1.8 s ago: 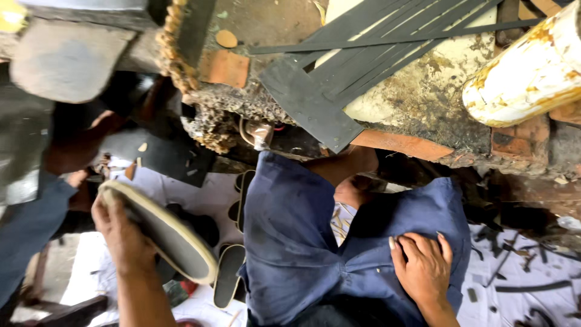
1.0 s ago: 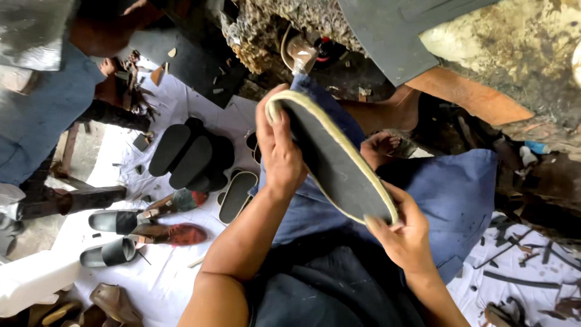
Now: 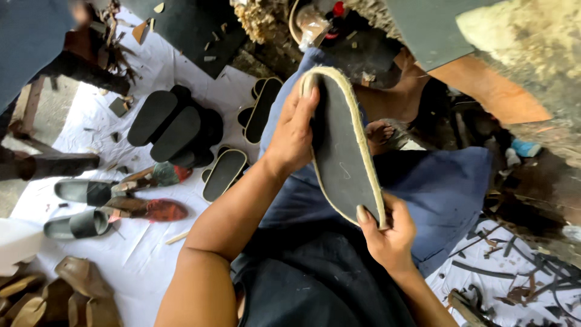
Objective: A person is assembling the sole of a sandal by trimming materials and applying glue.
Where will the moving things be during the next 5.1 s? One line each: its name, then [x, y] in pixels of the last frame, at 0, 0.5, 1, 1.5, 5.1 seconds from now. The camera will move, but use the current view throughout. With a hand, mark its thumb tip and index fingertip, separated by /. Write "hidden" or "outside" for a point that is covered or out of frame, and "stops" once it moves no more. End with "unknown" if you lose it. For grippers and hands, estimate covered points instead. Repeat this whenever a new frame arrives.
black sandal sole with braided jute edge: [343, 148] [330, 177] [329, 206] [330, 209] [332, 192]
left hand: [312, 83]/[330, 86] [341, 150]/[329, 116] [303, 167]/[286, 155] [328, 181]/[334, 175] [338, 146]/[334, 112]
right hand: [360, 213]/[374, 198] [365, 194]/[374, 175] [354, 195]/[350, 186] [346, 193]/[341, 180] [395, 220]/[387, 210]

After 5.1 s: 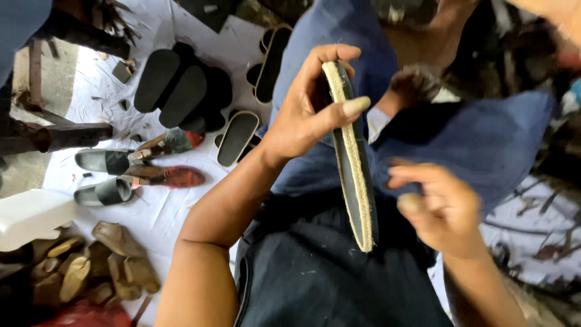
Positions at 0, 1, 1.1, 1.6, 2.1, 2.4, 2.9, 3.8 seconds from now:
black sandal sole with braided jute edge: [350, 156] [350, 165] [349, 164] [344, 136] [311, 133] stops
long thin black rubber strip: hidden hidden hidden hidden outside outside hidden [508, 195]
left hand: [359, 98]/[353, 50] [359, 184]/[381, 73] [355, 177]/[373, 71] [352, 123]/[362, 6] outside outside unknown
right hand: [428, 187]/[417, 175] [366, 217]/[375, 212] [368, 212]/[380, 211] [389, 181]/[378, 174] [469, 180]/[468, 171] [462, 168]/[461, 171] [470, 165]/[470, 170] outside

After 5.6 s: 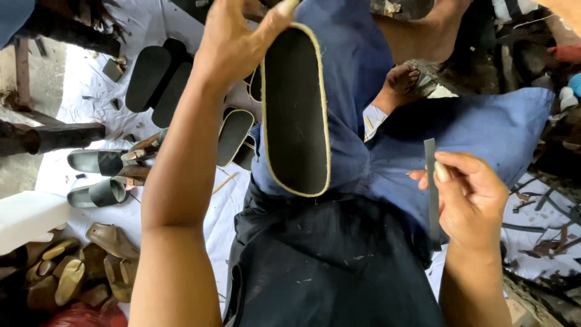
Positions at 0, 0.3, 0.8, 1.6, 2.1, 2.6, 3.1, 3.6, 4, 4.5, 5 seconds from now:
black sandal sole with braided jute edge: hidden [293, 117] [335, 153] [334, 146] [332, 146] [332, 146] [333, 145] [334, 144] [338, 149] [331, 151] [331, 147]
long thin black rubber strip: [433, 198] [446, 198] [424, 194] [370, 178] [359, 172] [355, 163] [349, 160] [348, 161] [351, 156] [344, 159] [347, 159]
right hand: [440, 170]/[441, 160] [454, 176]/[452, 163] [422, 162]/[426, 157] [366, 168]/[371, 151] [365, 168]/[366, 155] [365, 157]/[368, 147] [359, 156]/[360, 145] [357, 160]/[358, 149] [361, 152]/[362, 142] [342, 150]/[342, 139] [341, 149]/[343, 141]

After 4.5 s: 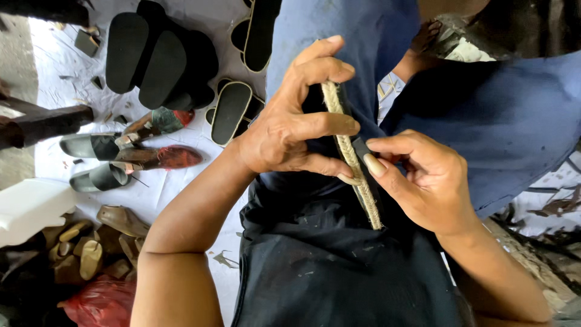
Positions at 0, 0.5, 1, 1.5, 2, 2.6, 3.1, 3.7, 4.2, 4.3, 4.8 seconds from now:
black sandal sole with braided jute edge: [349, 150] [339, 139] [339, 140] [345, 134] [344, 133] [343, 133] [345, 138] stops
long thin black rubber strip: [364, 158] [358, 152] [356, 151] [367, 163] [367, 165] [363, 162] [373, 171] [380, 181] [379, 180] [378, 180] [384, 190]
left hand: [348, 177]/[356, 127] [340, 170]/[352, 126] [335, 169]/[355, 126] [346, 170]/[358, 155] [346, 175]/[358, 152] [345, 173]/[358, 149] [360, 180]/[382, 169] [367, 199]/[371, 169] [367, 198]/[370, 171] [368, 199]/[371, 174] [368, 210]/[374, 184]
right hand: [369, 163]/[367, 149] [366, 161]/[368, 151] [362, 162]/[368, 153] [373, 177]/[371, 156] [374, 176]/[380, 169] [367, 178]/[376, 173] [381, 183]/[382, 177] [387, 191]/[387, 186] [380, 193]/[385, 188] [381, 193]/[385, 189] [390, 205]/[384, 186]

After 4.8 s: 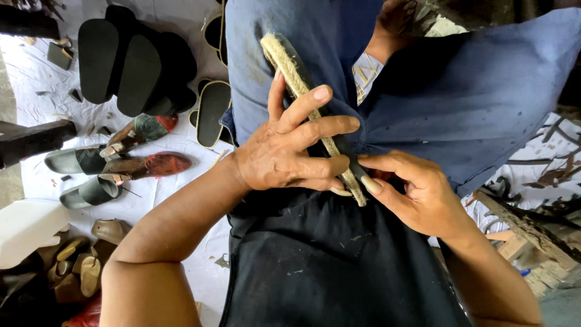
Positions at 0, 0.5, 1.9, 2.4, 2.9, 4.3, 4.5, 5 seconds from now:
black sandal sole with braided jute edge: [315, 120] [313, 120] hidden hidden [324, 147] [310, 130] [310, 126] [311, 125]
long thin black rubber strip: [358, 169] [356, 175] hidden hidden hidden [344, 181] [346, 187] [353, 200]
right hand: [367, 184]/[359, 165] [366, 186]/[368, 181] [437, 231]/[457, 240] [430, 237]/[450, 246] [380, 225]/[371, 208] [350, 200]/[357, 200] [350, 200]/[358, 201] [363, 207]/[360, 200]

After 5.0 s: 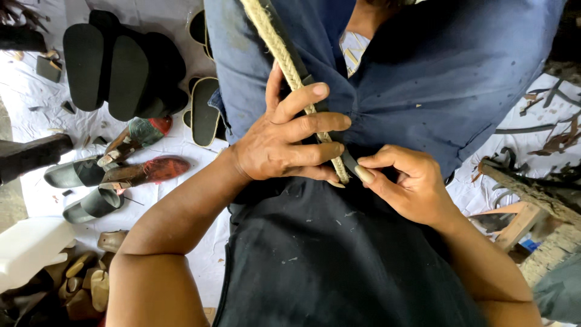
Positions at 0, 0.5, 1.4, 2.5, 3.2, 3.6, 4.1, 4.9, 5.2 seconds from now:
black sandal sole with braided jute edge: [298, 87] [300, 88] [300, 87] [303, 89] [300, 88] [316, 57] [334, 49] stops
long thin black rubber strip: [350, 163] [348, 162] [360, 168] [365, 166] [370, 162] [411, 162] [428, 155] stops
left hand: [341, 182]/[339, 150] [339, 180]/[337, 148] [346, 194]/[359, 131] [346, 199]/[359, 125] [347, 199]/[364, 111] [381, 164]/[423, 122] [394, 151]/[424, 124] [396, 153]/[422, 126] [396, 153]/[429, 124]
right hand: [362, 172]/[359, 165] [356, 175]/[358, 172] [373, 188]/[373, 177] [387, 198]/[390, 189] [393, 195]/[400, 188] [428, 169]/[427, 160] [453, 172]/[443, 166] [451, 177]/[445, 168] [445, 174]/[442, 166]

